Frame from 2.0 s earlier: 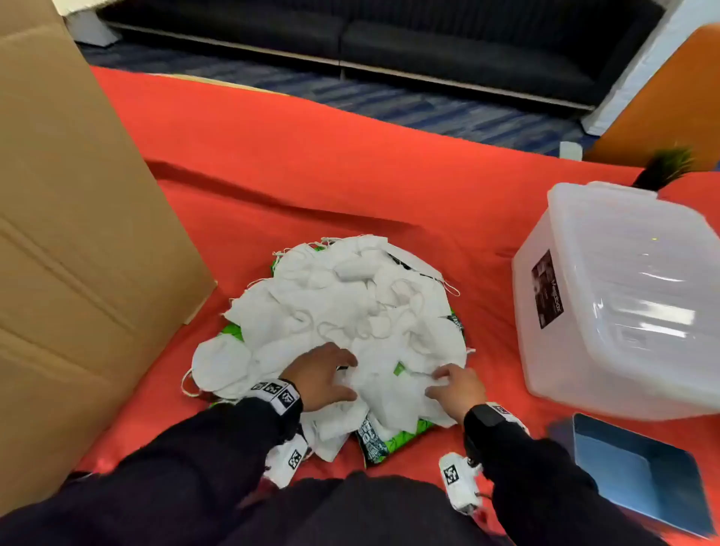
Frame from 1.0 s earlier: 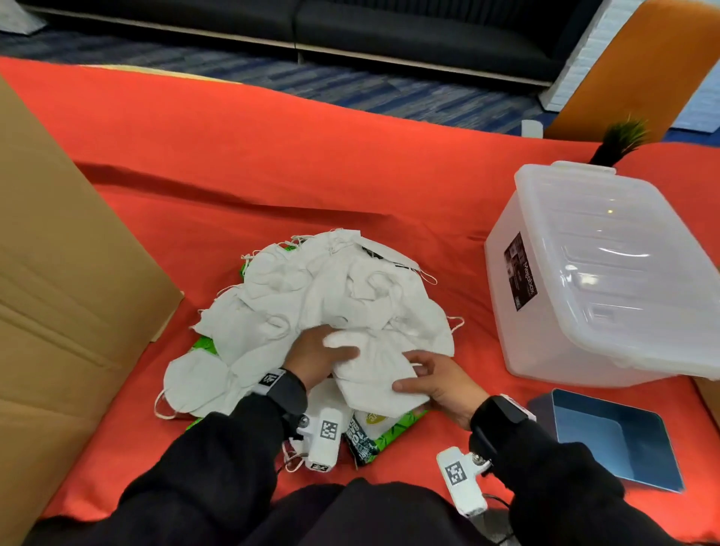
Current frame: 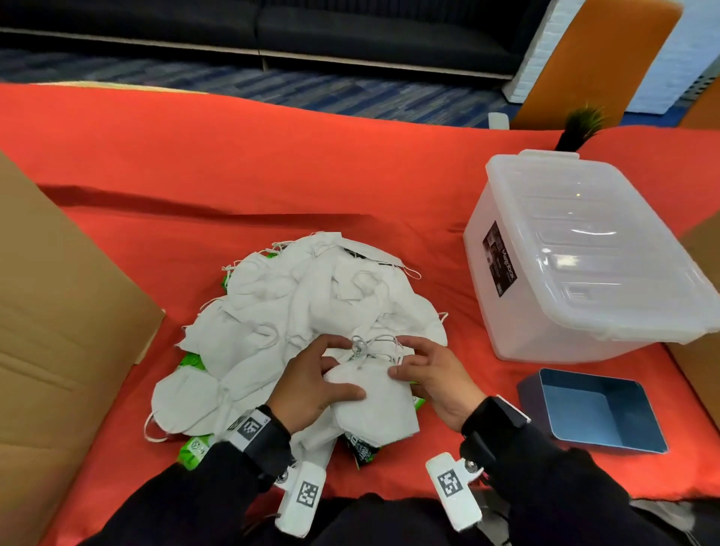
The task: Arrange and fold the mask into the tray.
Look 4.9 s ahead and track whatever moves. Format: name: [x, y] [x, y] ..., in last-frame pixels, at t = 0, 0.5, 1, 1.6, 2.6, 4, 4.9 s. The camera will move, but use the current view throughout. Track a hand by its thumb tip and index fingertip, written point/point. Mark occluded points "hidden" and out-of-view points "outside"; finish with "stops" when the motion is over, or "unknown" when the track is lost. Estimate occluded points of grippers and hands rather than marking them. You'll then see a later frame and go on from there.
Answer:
white folded mask: [375, 400] [426, 402] [527, 394] [558, 389] [476, 379] [471, 393] [471, 393]
white folded mask: hidden hidden hidden [426, 325] [426, 325] [426, 325] [441, 318]
left hand: [365, 396]/[353, 348] [443, 378]/[438, 368] [595, 384]/[582, 390] [584, 380]/[572, 370] [494, 380]/[495, 374] [385, 353]/[378, 355] [387, 365]/[383, 364]
right hand: [388, 371]/[394, 341] [475, 385]/[472, 386] [592, 401]/[595, 390] [659, 407]/[648, 392] [533, 380]/[522, 375] [489, 344]/[486, 333] [457, 331]/[452, 313]

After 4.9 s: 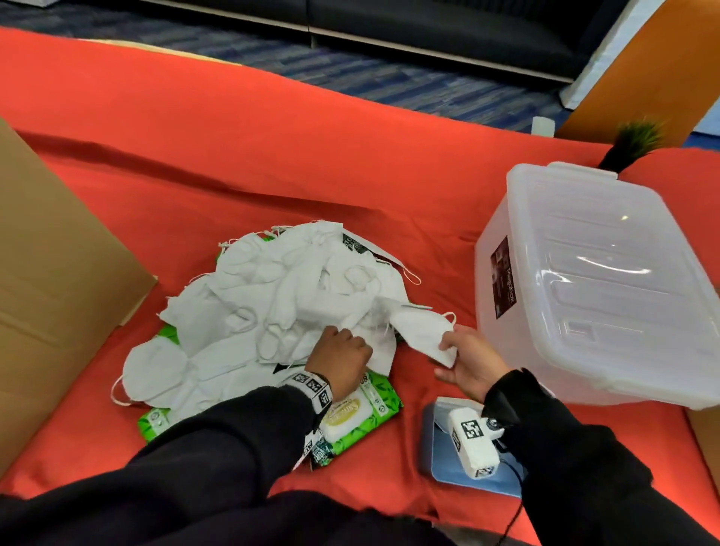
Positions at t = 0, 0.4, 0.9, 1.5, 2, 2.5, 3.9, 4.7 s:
white folded mask: [423, 332] [404, 346] [391, 364] [398, 341] [398, 340] [368, 371] [475, 415] [489, 429]
white folded mask: [374, 347] [334, 341] [356, 339] [325, 341] [339, 332] [359, 366] hidden hidden
left hand: [359, 371]/[356, 369] [299, 322]/[301, 310] [340, 316]/[346, 310] [307, 321]/[315, 304] [322, 302]/[327, 292] [355, 336]/[356, 322] [431, 402]/[447, 392] [450, 410]/[447, 404]
right hand: [437, 350]/[436, 329] [418, 352]/[428, 344] [390, 354]/[411, 348] [420, 360]/[416, 342] [399, 350]/[409, 340] [374, 366]/[368, 349] [488, 412]/[496, 414] [516, 423]/[524, 414]

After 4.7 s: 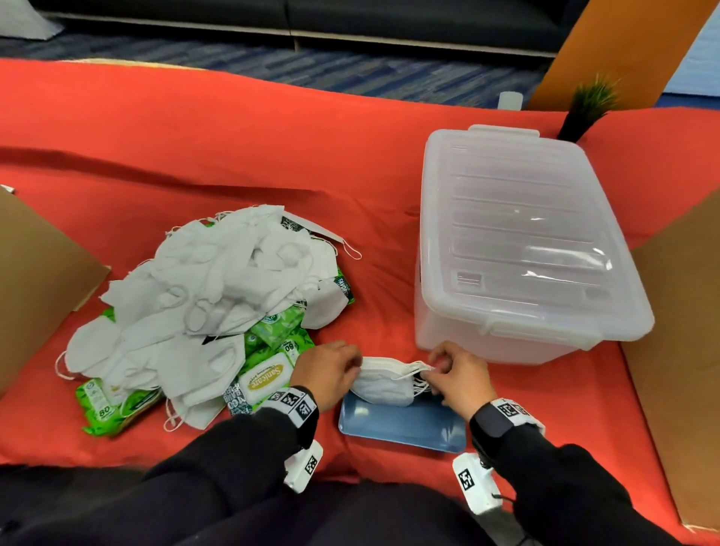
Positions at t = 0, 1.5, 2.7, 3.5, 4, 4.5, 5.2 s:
white folded mask: [385, 381] [370, 381] stops
white folded mask: hidden [305, 205] [272, 297] [259, 283] [272, 292] [255, 283] [252, 343]
white folded mask: hidden [238, 295] [222, 260] hidden hidden hidden hidden
left hand: [359, 368]/[358, 363] [245, 277]/[240, 276] [200, 268]/[188, 249] [230, 323]/[247, 301] [179, 236]/[179, 226] [234, 301]/[249, 292] [236, 334]/[241, 324]
right hand: [425, 378]/[431, 369] [317, 230]/[319, 217] [279, 288]/[279, 284] [283, 283]/[285, 276] [288, 290]/[290, 282] [288, 278]/[280, 286] [319, 299]/[322, 309]

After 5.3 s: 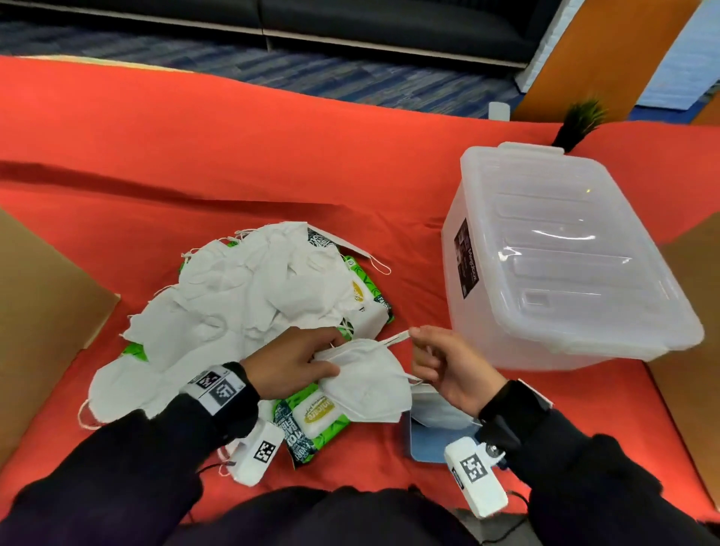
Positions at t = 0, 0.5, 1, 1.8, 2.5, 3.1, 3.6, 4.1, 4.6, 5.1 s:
white folded mask: [367, 381] [465, 409] [463, 406] [430, 398] stops
white folded mask: hidden [249, 423] [249, 423] [249, 423] [248, 434] [297, 367] [293, 361] [276, 354] [277, 340] [254, 350]
white folded mask: hidden hidden hidden [211, 355] [247, 321] [206, 335] [212, 312] hidden hidden hidden
left hand: [336, 368]/[341, 360] [434, 409]/[446, 401] [438, 418]/[444, 373] [217, 381]/[198, 339] [216, 305]/[226, 308] [190, 327]/[189, 326] [199, 305]/[195, 283] [262, 350]/[265, 322] [216, 313]/[216, 305] [251, 334]/[256, 307]
right hand: [406, 334]/[424, 344] [508, 423]/[510, 415] [494, 404]/[499, 392] [364, 370]/[365, 367] [196, 424]/[230, 363] [296, 347]/[297, 343] [298, 362]/[303, 349] [289, 349]/[288, 339] [296, 336]/[289, 331] [273, 363]/[286, 331]

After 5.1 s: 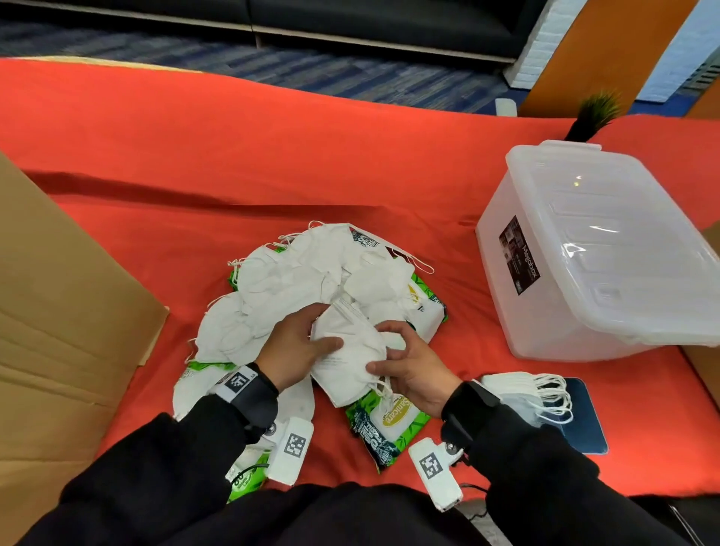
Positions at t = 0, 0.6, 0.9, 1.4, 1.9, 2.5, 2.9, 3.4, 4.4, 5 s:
white folded mask: [348, 358] [384, 359] [455, 379] [539, 421] [534, 405] [525, 395] stops
white folded mask: hidden hidden hidden hidden hidden hidden [346, 345] [369, 338] [350, 342] [385, 380]
white folded mask: hidden hidden hidden [315, 404] [315, 404] [297, 405] [286, 406] [283, 340] hidden hidden
left hand: [341, 342]/[341, 314] [378, 358]/[370, 327] [439, 360]/[441, 352] [522, 416]/[514, 405] [501, 420]/[503, 398] [374, 371]/[365, 365] [280, 405]/[265, 370] [276, 348]/[265, 314] [352, 363]/[323, 306] [356, 366]/[358, 356]
right hand: [366, 369]/[369, 336] [414, 365]/[414, 362] [492, 372]/[494, 372] [576, 411]/[580, 410] [565, 402]/[570, 395] [487, 367]/[491, 363] [356, 371]/[345, 340] [387, 322]/[387, 321] [364, 350]/[361, 338] [423, 328]/[440, 339]

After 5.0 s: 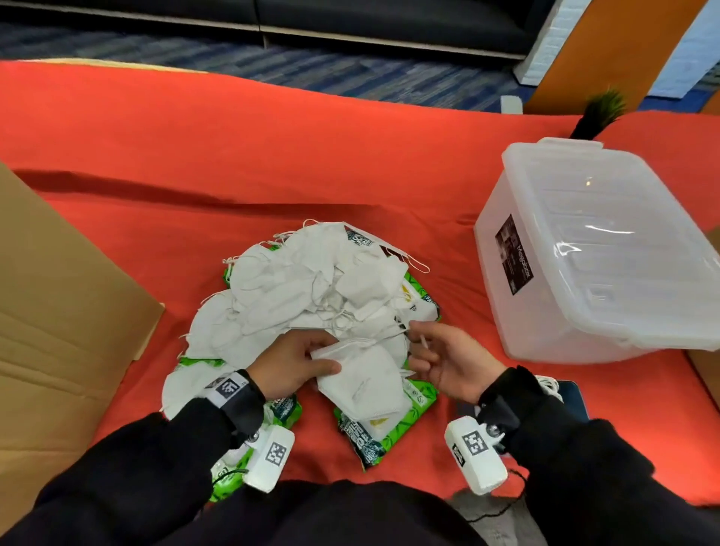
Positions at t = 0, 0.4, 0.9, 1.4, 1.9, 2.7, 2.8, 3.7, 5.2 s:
white folded mask: [362, 378] [441, 375] [536, 428] [538, 410] [506, 395] stops
white folded mask: hidden hidden [380, 339] [380, 339] [380, 339] [325, 310] [313, 304] [378, 315] [333, 371]
white folded mask: hidden hidden hidden hidden hidden [301, 333] [305, 333] [298, 338] [325, 369]
left hand: [340, 365]/[342, 354] [402, 360]/[401, 359] [504, 417]/[502, 408] [491, 417]/[488, 396] [285, 359]/[279, 353] [290, 359]/[297, 349] [297, 357]/[308, 353] [287, 324]/[283, 328] [319, 330]/[320, 314]
right hand: [407, 327]/[423, 338] [504, 347]/[509, 352] [566, 416]/[569, 410] [558, 409]/[558, 393] [432, 362]/[431, 359] [342, 314]/[343, 313] [349, 300]/[346, 300] [385, 318]/[393, 318] [347, 350]/[340, 341]

